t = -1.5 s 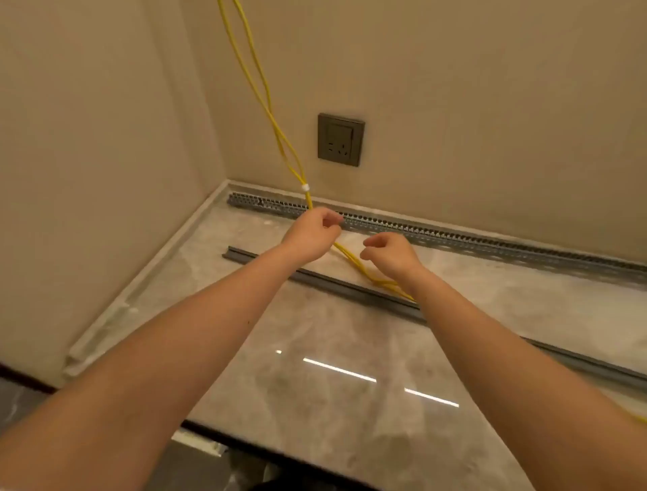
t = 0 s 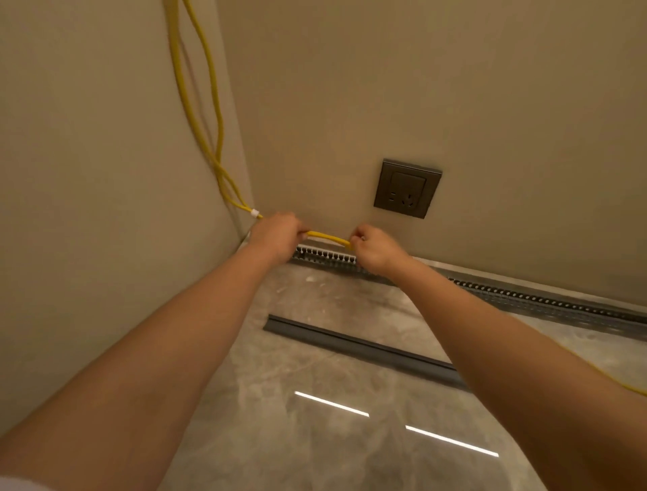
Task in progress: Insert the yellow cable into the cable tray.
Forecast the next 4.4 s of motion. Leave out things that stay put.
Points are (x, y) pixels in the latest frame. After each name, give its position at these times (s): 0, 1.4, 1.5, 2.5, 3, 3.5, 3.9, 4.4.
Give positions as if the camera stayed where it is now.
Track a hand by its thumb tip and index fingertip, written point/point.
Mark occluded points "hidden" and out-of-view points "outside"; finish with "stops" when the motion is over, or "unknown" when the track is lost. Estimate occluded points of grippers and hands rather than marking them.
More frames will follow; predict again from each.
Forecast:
yellow cable: (329, 238) (293, 252) (293, 252) (312, 259) (313, 259) (314, 259) (312, 259) (308, 264)
gray slotted cable tray: (485, 296) (485, 296) (485, 296) (375, 286) (451, 297) stops
left hand: (305, 233)/(308, 232) (265, 242)/(280, 239) (265, 242)/(280, 240) (304, 265)/(305, 258) (300, 261)/(307, 257) stops
right hand: (352, 237)/(349, 246) (317, 251)/(311, 252) (316, 252)/(310, 252) (323, 255)/(317, 257) stops

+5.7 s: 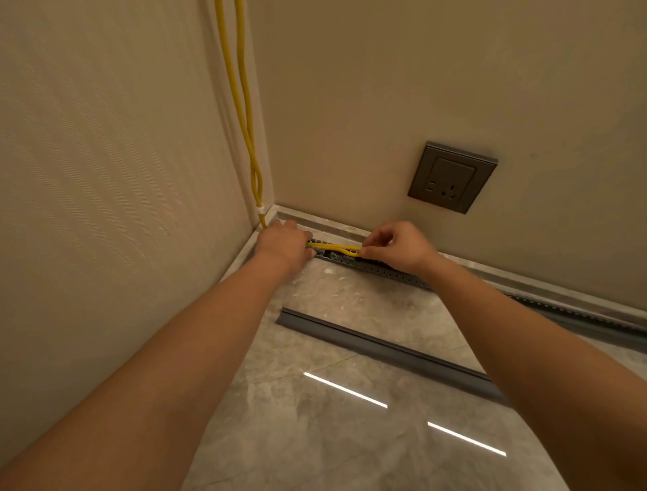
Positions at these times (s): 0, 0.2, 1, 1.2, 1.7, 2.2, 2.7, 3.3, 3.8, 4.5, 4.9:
yellow cable: (336, 248) (337, 249) (356, 256) (361, 257) (371, 262) (402, 265) (338, 254) (430, 267) (374, 263) (473, 287) (482, 288)
gray slotted cable tray: (526, 309) (510, 304) (499, 297) (515, 300) (530, 304) (539, 306) (539, 307) (607, 324) (590, 320) (628, 328) (642, 331)
left hand: (315, 247)/(308, 236) (315, 247)/(309, 236) (351, 246)/(336, 252) (350, 245)/(336, 251) (348, 245)/(339, 250) (397, 261)/(394, 257) (413, 262)/(405, 258) (411, 263)/(404, 258) (449, 275)/(446, 269) (434, 274)/(438, 275) (439, 278)/(442, 276)
right hand: (359, 252)/(364, 252) (361, 251)/(363, 253) (369, 252)/(365, 257) (375, 254)/(386, 257) (403, 262)/(401, 264) (413, 251)/(406, 256) (413, 255)/(417, 250) (457, 267)/(469, 273) (456, 275)/(467, 277) (501, 278)/(513, 296) (512, 288)/(523, 289)

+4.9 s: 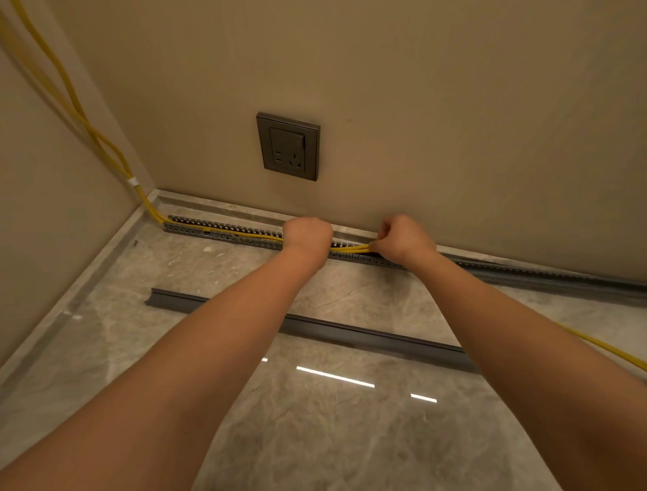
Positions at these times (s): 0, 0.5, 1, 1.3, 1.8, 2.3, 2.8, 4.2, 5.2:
yellow cable: (349, 249) (304, 244) (384, 257) (398, 258) (405, 258) (359, 253) (376, 256) (410, 266) (422, 285)
gray slotted cable tray: (470, 270) (459, 269) (390, 261) (404, 264) (409, 265) (426, 267) (383, 261) (410, 272) (411, 285)
left hand: (309, 244)/(315, 242) (349, 251)/(354, 250) (353, 248)/(357, 249) (360, 249)/(365, 249) (367, 250)/(371, 249) (413, 254)/(414, 256) (423, 260)/(423, 260) (472, 278)/(471, 277) (476, 288)/(479, 290)
right hand: (375, 246)/(381, 246) (379, 250)/(381, 251) (405, 248)/(417, 266) (418, 255)/(426, 266) (430, 256)/(449, 256) (436, 257)/(447, 259) (450, 256)/(454, 254) (501, 273)/(489, 276) (535, 301)/(553, 305)

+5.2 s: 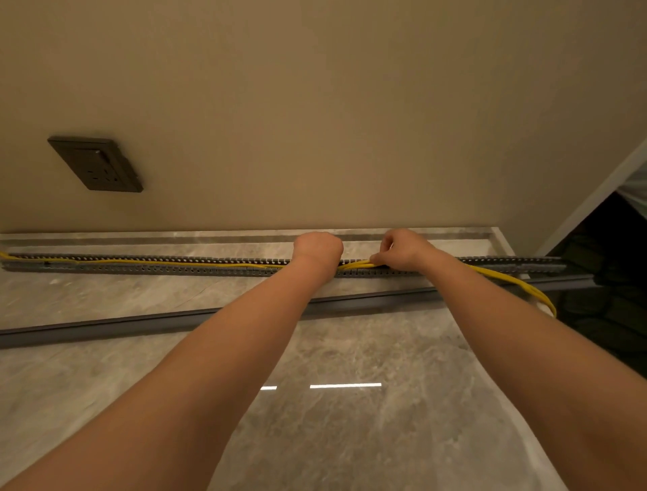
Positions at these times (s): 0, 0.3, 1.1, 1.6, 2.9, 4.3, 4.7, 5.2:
yellow cable: (268, 267) (266, 266) (274, 266) (284, 269) (307, 268) (324, 268) (335, 263) (404, 257)
gray slotted cable tray: (258, 269) (259, 269) (264, 270) (275, 272) (308, 271) (324, 271) (332, 266) (356, 265)
left hand: (317, 258)/(323, 260) (334, 264)/(330, 263) (355, 263)/(361, 264) (364, 262)/(369, 260) (401, 267)/(409, 267) (440, 263)/(443, 264) (441, 258)/(444, 256) (492, 251)/(494, 249)
right hand: (369, 258)/(382, 257) (371, 260)/(382, 256) (402, 252)/(416, 250) (415, 255)/(433, 257) (443, 254)/(456, 262) (471, 254)/(481, 259) (500, 247)/(499, 255) (542, 244)/(556, 247)

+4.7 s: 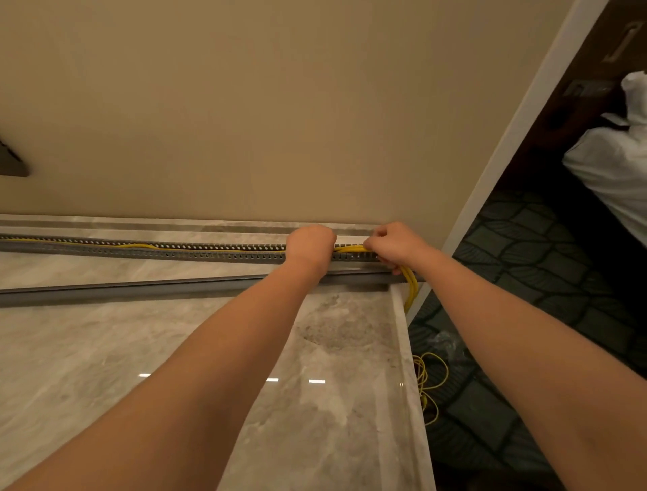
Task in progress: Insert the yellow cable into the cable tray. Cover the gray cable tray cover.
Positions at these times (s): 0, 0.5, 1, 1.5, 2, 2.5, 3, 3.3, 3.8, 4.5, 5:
yellow cable: (192, 251) (276, 248) (283, 251) (314, 251) (317, 253) (325, 253) (319, 253) (302, 253) (267, 256) (247, 256) (247, 256)
gray cable tray cover: (192, 289) (192, 289) (192, 289) (192, 289) (192, 289) (192, 289) (192, 289) (192, 289) (192, 289) (208, 291) (201, 293)
gray slotted cable tray: (192, 254) (257, 245) (274, 240) (321, 238) (326, 246) (343, 249) (331, 251) (295, 254) (254, 260) (214, 291) (214, 291)
left hand: (313, 252)/(321, 251) (364, 247)/(370, 246) (369, 247)/(375, 247) (390, 251)/(398, 250) (386, 252)/(396, 252) (389, 250)/(397, 249) (381, 249)/(391, 247) (358, 249)/(371, 245) (350, 256)/(352, 253) (366, 257)/(376, 255) (369, 282)/(370, 268)
right hand: (368, 243)/(370, 252) (412, 243)/(423, 245) (412, 255)/(420, 252) (425, 253)/(419, 255) (443, 273)/(453, 253) (454, 266)/(458, 263) (462, 261)/(441, 256) (421, 247)/(427, 254) (392, 256)/(398, 260) (429, 252)/(421, 252) (415, 283)/(410, 277)

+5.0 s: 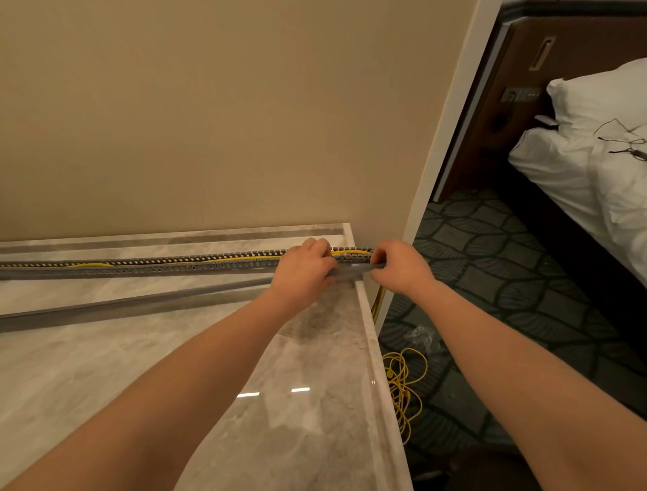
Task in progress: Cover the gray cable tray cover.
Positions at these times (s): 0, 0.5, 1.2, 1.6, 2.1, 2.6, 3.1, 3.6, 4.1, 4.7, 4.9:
gray cable tray cover: (172, 299) (184, 266) (204, 239) (205, 242) (206, 242) (206, 244) (207, 243) (210, 245) (216, 243) (168, 251) (143, 254)
gray slotted cable tray: (172, 267) (172, 267) (212, 239) (213, 244) (214, 242) (214, 244) (214, 240) (220, 241) (225, 237) (156, 258) (115, 270)
left hand: (334, 274)/(334, 261) (336, 249)/(324, 229) (329, 246)/(333, 239) (329, 247)/(334, 242) (348, 250)/(354, 240) (336, 261)/(353, 238) (328, 260)/(335, 249) (332, 259)/(339, 245) (337, 257)/(344, 251) (322, 262)/(329, 235) (304, 260)/(307, 231)
right hand: (376, 271)/(371, 266) (367, 235)/(358, 222) (366, 245)/(363, 252) (366, 260)/(363, 258) (363, 255)/(357, 252) (364, 255)/(355, 249) (362, 276)/(359, 257) (365, 262)/(364, 259) (366, 260)/(364, 260) (352, 264)/(346, 252) (337, 266)/(335, 255)

